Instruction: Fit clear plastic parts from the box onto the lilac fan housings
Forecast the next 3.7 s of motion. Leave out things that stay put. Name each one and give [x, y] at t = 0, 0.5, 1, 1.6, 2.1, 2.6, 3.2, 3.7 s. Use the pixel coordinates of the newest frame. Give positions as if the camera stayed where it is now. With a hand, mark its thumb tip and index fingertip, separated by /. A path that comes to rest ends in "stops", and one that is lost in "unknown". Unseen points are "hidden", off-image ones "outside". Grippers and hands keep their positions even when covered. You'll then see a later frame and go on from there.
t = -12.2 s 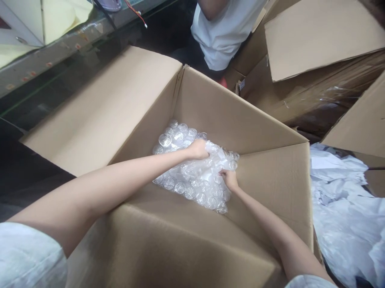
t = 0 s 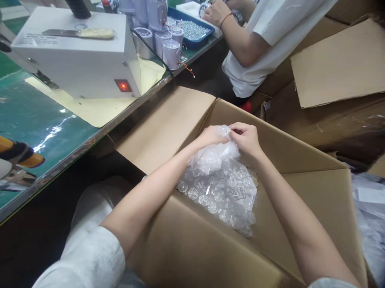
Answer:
crumpled clear plastic wrapping: [214, 154] [207, 157] [201, 158] [211, 156] [210, 155] [213, 170] [211, 158] [215, 172]
left hand: [228, 140]/[227, 137] [213, 142]/[213, 140] [211, 149]/[207, 145] [221, 141]/[220, 142] [217, 146]/[215, 145] [223, 161]/[219, 158] [218, 152]/[216, 150] [224, 163]/[220, 162]
right hand: [226, 128]/[225, 129] [181, 186]/[183, 182] [204, 158]/[205, 158] [216, 152]/[214, 151] [195, 183]/[195, 182] [226, 158]/[222, 155] [201, 190]/[201, 190] [231, 157]/[227, 156]

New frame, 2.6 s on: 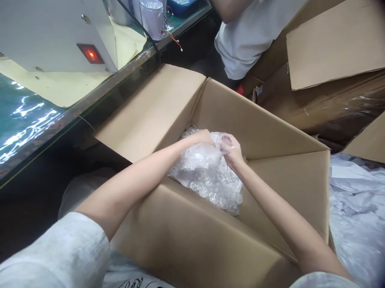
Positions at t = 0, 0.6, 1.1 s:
crumpled clear plastic wrapping: [203, 157] [202, 145] [206, 158]
left hand: [213, 146]/[209, 145] [208, 138]/[206, 136] [214, 149]/[210, 148]
right hand: [216, 145]/[212, 141] [193, 177]/[193, 177] [221, 143]/[218, 142]

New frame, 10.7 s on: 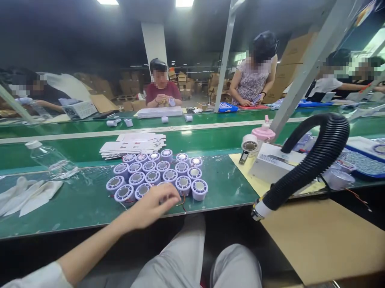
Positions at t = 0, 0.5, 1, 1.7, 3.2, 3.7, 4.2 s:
lilac fan housing: [167, 155] [165, 156] [182, 198] [218, 266] [215, 279] [215, 283] [216, 284]
clear round plastic part: hidden hidden hidden [237, 273] outside outside outside
left hand: [179, 197]/[180, 202] [176, 155]/[173, 151] [187, 176]/[192, 189] outside/[229, 260] outside/[227, 259] outside/[227, 262] outside/[226, 265]

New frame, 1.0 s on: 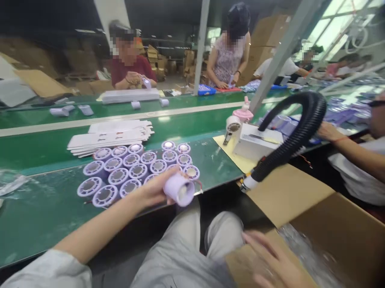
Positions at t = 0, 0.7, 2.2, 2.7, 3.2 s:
lilac fan housing: [179, 190] [224, 245] [228, 261] [228, 263] [229, 264]
clear round plastic part: hidden [235, 242] [239, 264] [239, 268] [240, 270]
left hand: [180, 165]/[185, 178] [226, 270]/[228, 234] [215, 286]/[228, 235] [214, 287]/[229, 237] outside/[229, 240]
right hand: [243, 262]/[234, 233] [235, 249]/[229, 253] [236, 280]/[233, 247] [238, 265]/[232, 246] [241, 245]/[234, 260]

